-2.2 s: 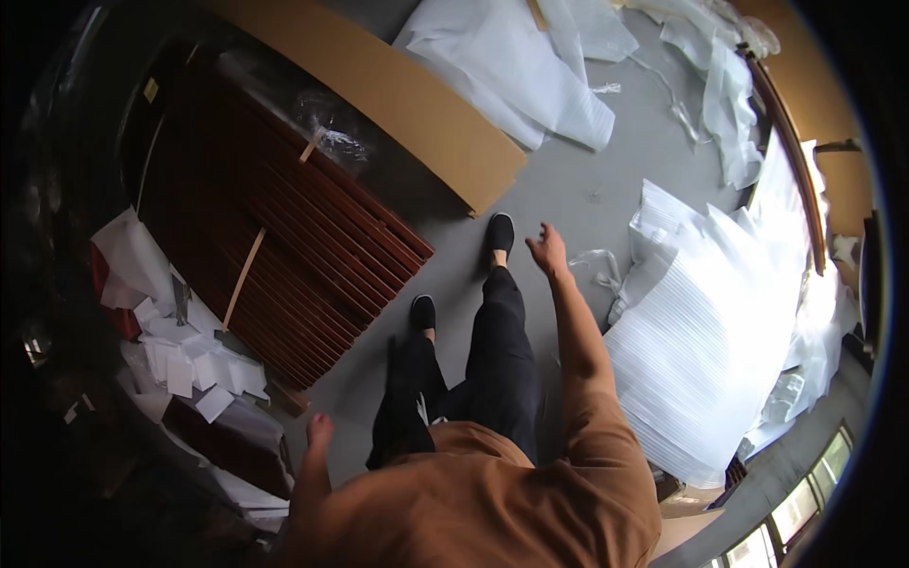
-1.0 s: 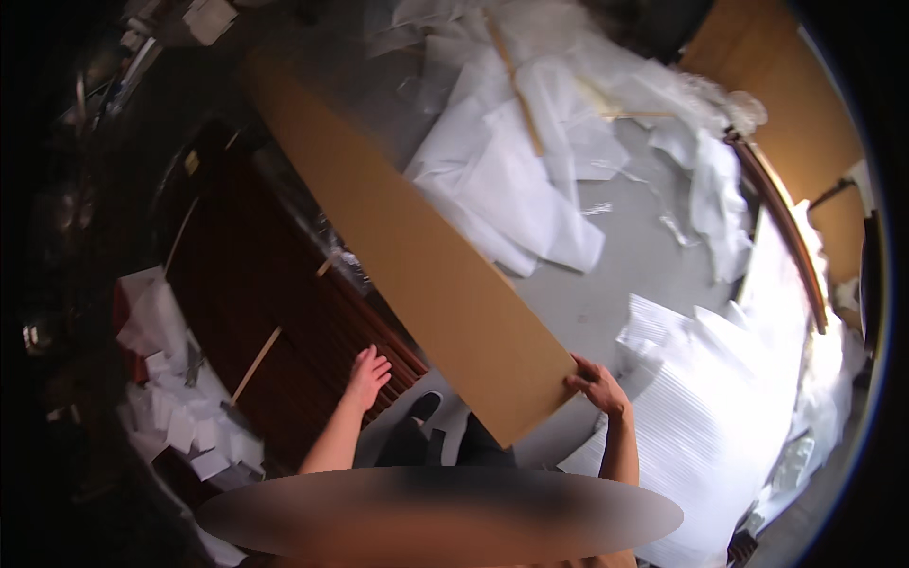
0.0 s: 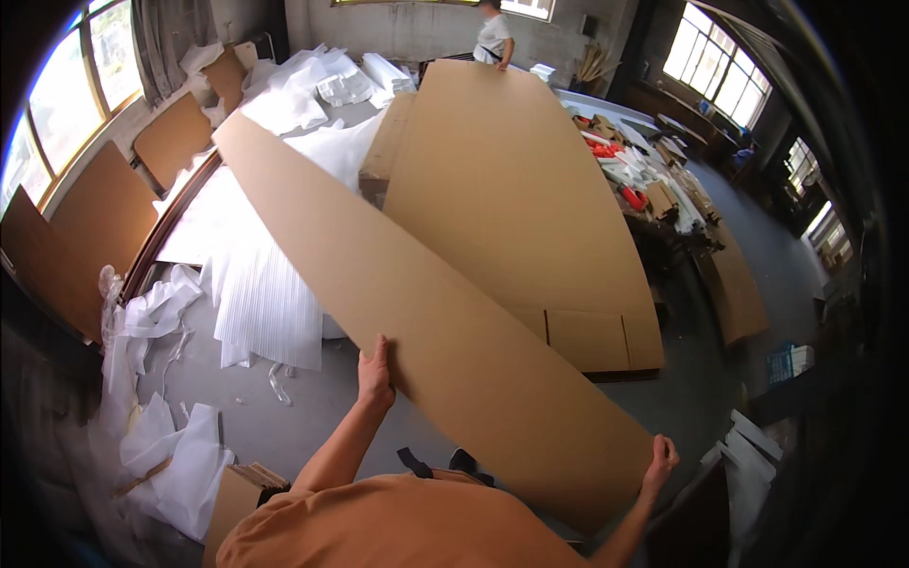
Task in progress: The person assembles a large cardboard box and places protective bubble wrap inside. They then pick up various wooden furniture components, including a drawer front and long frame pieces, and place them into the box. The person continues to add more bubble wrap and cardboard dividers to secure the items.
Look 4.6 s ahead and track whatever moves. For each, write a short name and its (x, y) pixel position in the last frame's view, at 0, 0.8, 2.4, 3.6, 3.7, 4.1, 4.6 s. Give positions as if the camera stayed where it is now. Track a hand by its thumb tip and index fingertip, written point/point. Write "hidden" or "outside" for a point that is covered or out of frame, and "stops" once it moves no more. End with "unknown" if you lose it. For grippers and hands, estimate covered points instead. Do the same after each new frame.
long cardboard strip: (419, 312) (508, 196) (547, 250) (539, 208) (538, 208) (534, 209) (540, 268)
left hand: (381, 337)/(380, 333) (470, 286)/(460, 288) (538, 281)/(524, 268) stops
right hand: (663, 437)/(655, 443) (553, 319)/(552, 330) (585, 302)/(593, 291) (585, 300)/(591, 292) (585, 300)/(591, 292) (587, 297)/(592, 289) (590, 292)/(593, 287)

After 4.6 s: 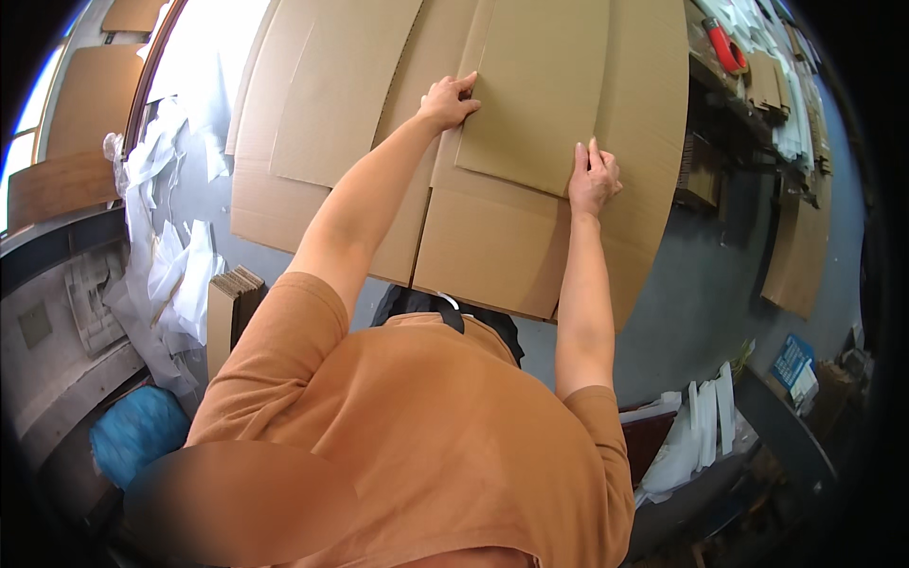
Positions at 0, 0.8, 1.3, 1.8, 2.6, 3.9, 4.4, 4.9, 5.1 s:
long cardboard strip: (543, 71) (590, 18) outside outside outside outside outside hidden hidden
white ribbed foam wrap sheet: (213, 57) (213, 57) (241, 4) outside (131, 15) outside (584, 17) (556, 38) (551, 44)
left hand: (478, 106)/(474, 77) (366, 62)/(370, 54) (270, 81)/(254, 100) (277, 79)/(287, 75) (193, 65)/(208, 58) (370, 91)/(359, 92) (330, 110)/(321, 110) (284, 104)/(276, 107) (288, 103)/(284, 107)
right hand: (578, 148)/(590, 140) (605, 162)/(624, 155) (300, 136)/(306, 111) (292, 139)/(303, 113) (186, 94)/(218, 61) (763, 243)/(742, 194) (710, 255)/(705, 251) (653, 252)/(648, 254) (648, 253)/(642, 257)

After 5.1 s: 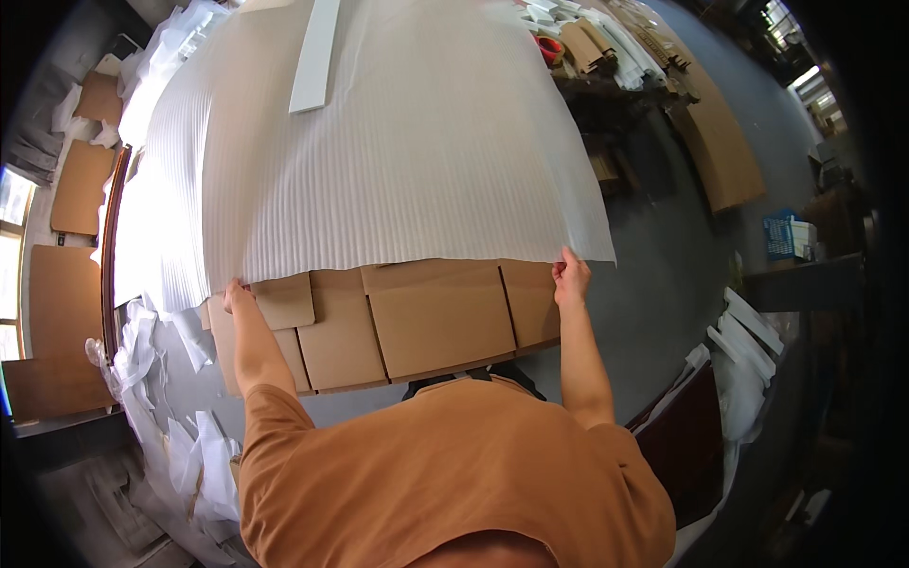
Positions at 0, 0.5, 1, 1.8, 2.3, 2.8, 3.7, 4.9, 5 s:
white ribbed foam wrap sheet: (398, 142) (391, 144) (428, 93) hidden hidden hidden hidden (368, 127) (368, 127)
notched dark red wooden plank: hidden hidden (631, 490) (631, 490) (630, 487) (630, 488) (661, 500) (645, 377) (647, 353)
left hand: (238, 278)/(235, 283) (240, 267)/(240, 268) (396, 208)/(391, 205) (642, 382)/(639, 383) (633, 418)/(626, 412) (643, 449)/(642, 443) (697, 496)/(700, 475) (657, 447)/(622, 445) (658, 431)/(620, 434)
right hand: (567, 247)/(566, 254) (539, 260)/(534, 264) (564, 333)/(556, 347) (598, 463)/(593, 459) (613, 457)/(595, 456) (623, 473)/(613, 461) (667, 521)/(661, 509) (732, 369)/(717, 351) (734, 331)/(716, 315)

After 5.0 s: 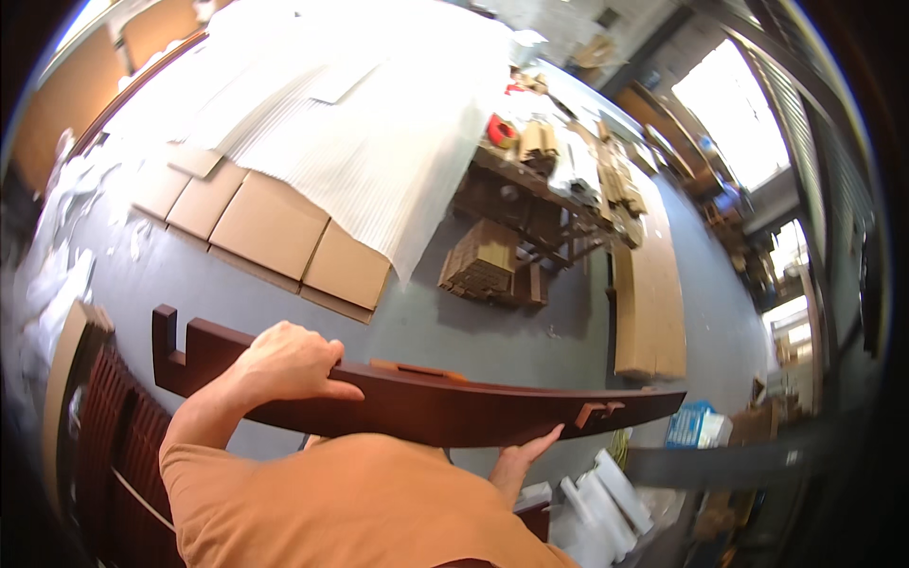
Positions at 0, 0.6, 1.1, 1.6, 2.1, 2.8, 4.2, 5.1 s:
notched dark red wooden plank: (447, 412) (480, 229) (433, 122) (403, 77) (393, 81) stops
long white styrofoam strip: (352, 74) (352, 74) (352, 74) (352, 74) (390, 21) (369, 65) (373, 68) (368, 73)
left hand: (359, 395)/(315, 366) (399, 246)/(359, 259) (371, 144)/(348, 165) (364, 83)/(357, 99) (340, 88)/(337, 95) (341, 130)/(320, 152) (330, 97)/(305, 95) (304, 143)/(303, 156)
right hand: (564, 425)/(548, 403) (552, 183)/(532, 178) (468, 88)/(459, 92) (425, 54)/(419, 58) (418, 59)/(410, 68) (411, 69)/(405, 75) stops

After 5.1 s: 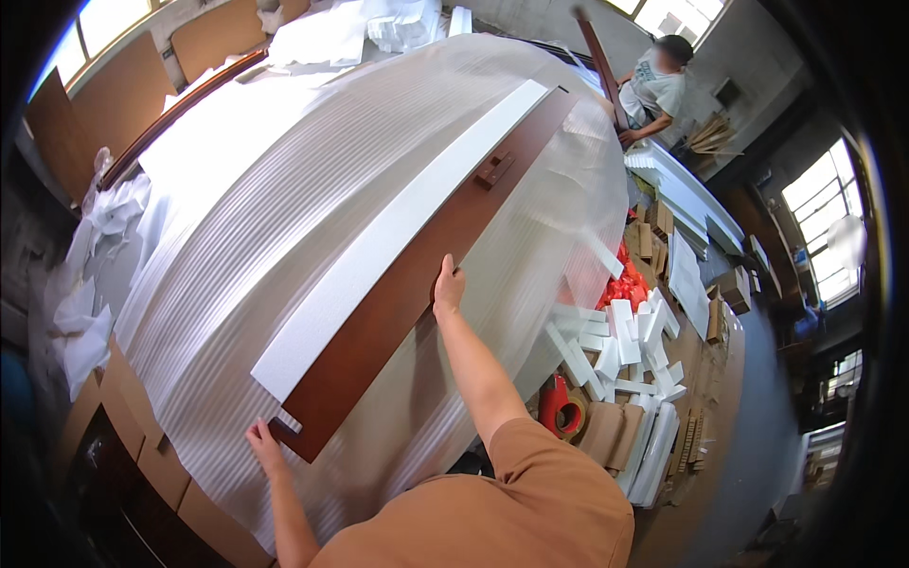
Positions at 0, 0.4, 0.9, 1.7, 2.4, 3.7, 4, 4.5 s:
notched dark red wooden plank: (419, 263) (413, 263) (427, 247) (404, 298) stops
notched dark red wooden plank: (599, 64) (599, 64) (599, 64) (599, 64) (455, 166) (305, 305) (321, 292) (355, 268)
left hand: (259, 420)/(263, 424) (277, 420)/(268, 420) (273, 416)/(262, 422) (270, 434)/(262, 436) (262, 409)/(245, 410) (238, 372)/(255, 376) (242, 370)/(258, 377) (241, 396)/(263, 402)
right hand: (450, 255)/(446, 265) (443, 255)/(450, 265) (461, 222)/(486, 230) (541, 66)/(518, 84) (477, 175)/(453, 169) (354, 386)/(359, 398) (349, 383)/(356, 396) (338, 386)/(344, 400)

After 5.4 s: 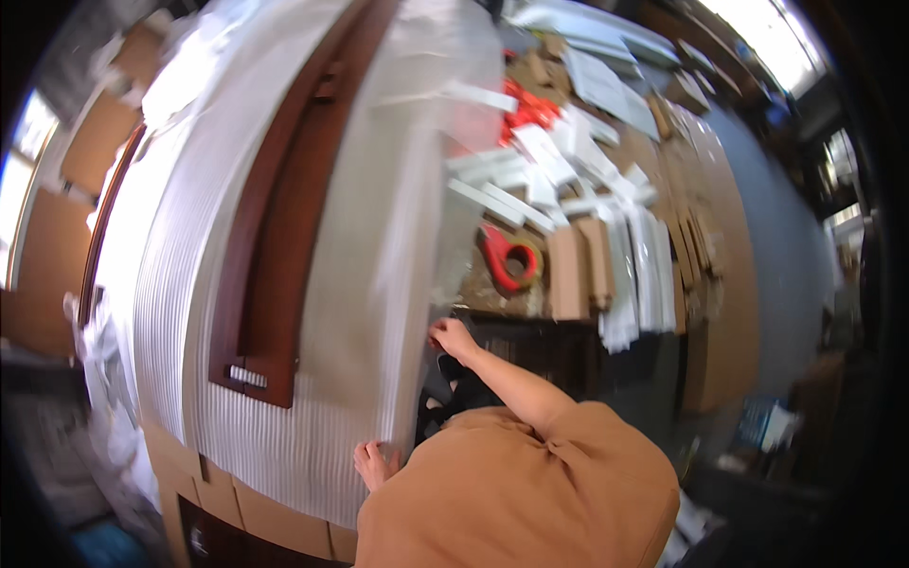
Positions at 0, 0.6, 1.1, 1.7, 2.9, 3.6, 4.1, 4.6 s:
narrow cardboard spacer: hidden (709, 297) (690, 301) (702, 296) hidden hidden hidden hidden
thin stack of cardboard pieces: hidden hidden hidden hidden hidden (581, 363) (547, 384) (549, 379)
thick stack of cardboard pieces: hidden hidden hidden hidden (599, 340) (599, 340) (600, 343) (560, 363)
left hand: (396, 457)/(378, 447) (362, 444)/(353, 442) (392, 449)/(382, 445) (588, 434)/(582, 425) (354, 434)/(331, 437) (594, 378)/(576, 370) (554, 389)/(542, 387) (559, 373)/(542, 370)
right hand: (428, 330)/(427, 334) (657, 311)/(658, 309) (667, 327)/(688, 315) (689, 334)/(695, 321) (596, 418)/(612, 407) (594, 380)/(594, 370) (600, 350)/(607, 349) (573, 381)/(568, 375)

